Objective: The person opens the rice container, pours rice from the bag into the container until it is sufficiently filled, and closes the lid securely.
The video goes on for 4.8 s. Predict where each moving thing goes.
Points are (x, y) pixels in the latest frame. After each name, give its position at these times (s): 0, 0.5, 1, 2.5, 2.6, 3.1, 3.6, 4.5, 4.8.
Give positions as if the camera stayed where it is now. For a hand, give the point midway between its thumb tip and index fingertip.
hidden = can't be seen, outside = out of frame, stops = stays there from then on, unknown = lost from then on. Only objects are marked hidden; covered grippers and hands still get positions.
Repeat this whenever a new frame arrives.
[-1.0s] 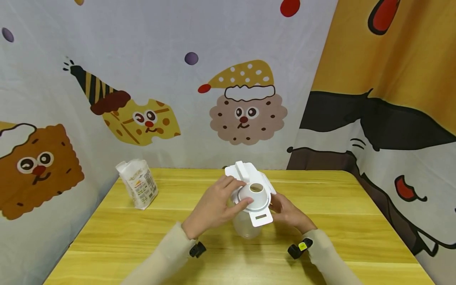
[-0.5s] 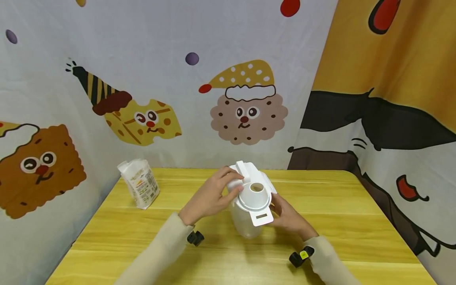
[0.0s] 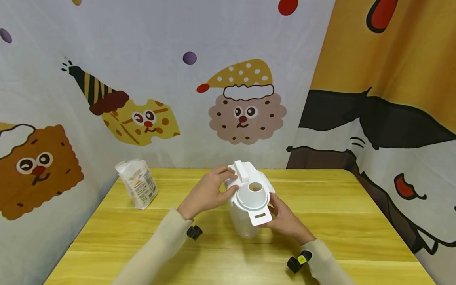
left hand: (239, 184) (239, 187) (240, 187) (238, 199) (238, 199) (235, 197) (236, 197) (237, 200) (240, 203)

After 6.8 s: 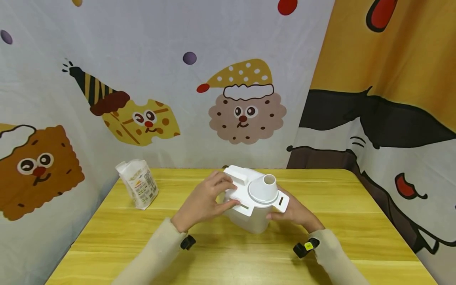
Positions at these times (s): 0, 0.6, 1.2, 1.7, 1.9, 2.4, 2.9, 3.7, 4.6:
left hand: (239, 198) (239, 197) (245, 201) (239, 190) (237, 184) (236, 181) (238, 186) (239, 189) (238, 193)
right hand: (265, 202) (264, 204) (270, 200) (269, 201) (268, 202) (269, 201) (270, 197) (269, 197) (269, 192)

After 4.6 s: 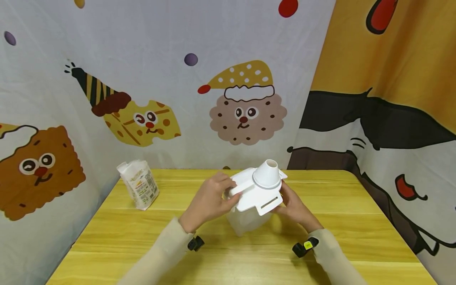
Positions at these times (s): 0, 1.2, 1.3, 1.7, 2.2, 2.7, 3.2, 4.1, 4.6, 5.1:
left hand: (239, 194) (243, 204) (242, 204) (241, 204) (240, 200) (238, 199) (237, 200) (249, 194) (251, 189) (249, 189)

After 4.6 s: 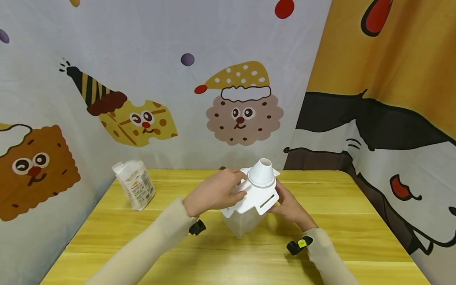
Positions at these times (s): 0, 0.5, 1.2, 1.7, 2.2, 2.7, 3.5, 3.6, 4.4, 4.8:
white lid with spout: (253, 189) (253, 189) (254, 189) (254, 186) (249, 181) (238, 174) (215, 169) (212, 170) (200, 182) (199, 195)
clear plastic container: (245, 217) (245, 216) (246, 217) (246, 215) (246, 213) (247, 205) stops
left hand: (248, 189) (245, 189) (242, 191) (241, 189) (235, 186) (228, 178) (206, 172) (203, 172) (193, 184) (191, 197)

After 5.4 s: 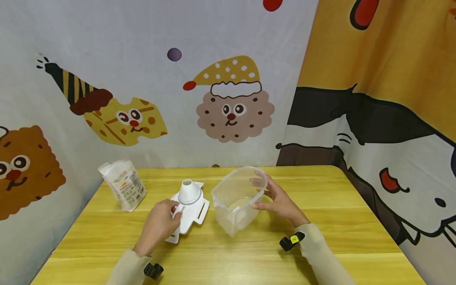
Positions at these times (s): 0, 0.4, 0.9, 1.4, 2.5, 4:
left hand: (179, 211) (181, 214) (182, 212) (164, 197) (109, 176) (128, 186)

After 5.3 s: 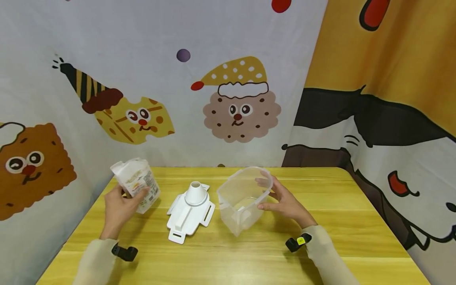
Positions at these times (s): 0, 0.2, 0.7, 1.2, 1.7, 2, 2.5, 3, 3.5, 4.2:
white rice bag: (138, 184) (140, 184) (145, 185) (149, 184) (156, 183) (162, 181) (169, 178) (176, 179) (181, 185) (187, 191)
left hand: (141, 187) (144, 188) (149, 188) (155, 186) (160, 186) (165, 185) (173, 185) (179, 185) (184, 192) (190, 199)
right hand: (262, 189) (262, 189) (268, 186) (268, 184) (253, 183) (238, 186) (212, 194) (197, 196) (196, 193) (191, 199)

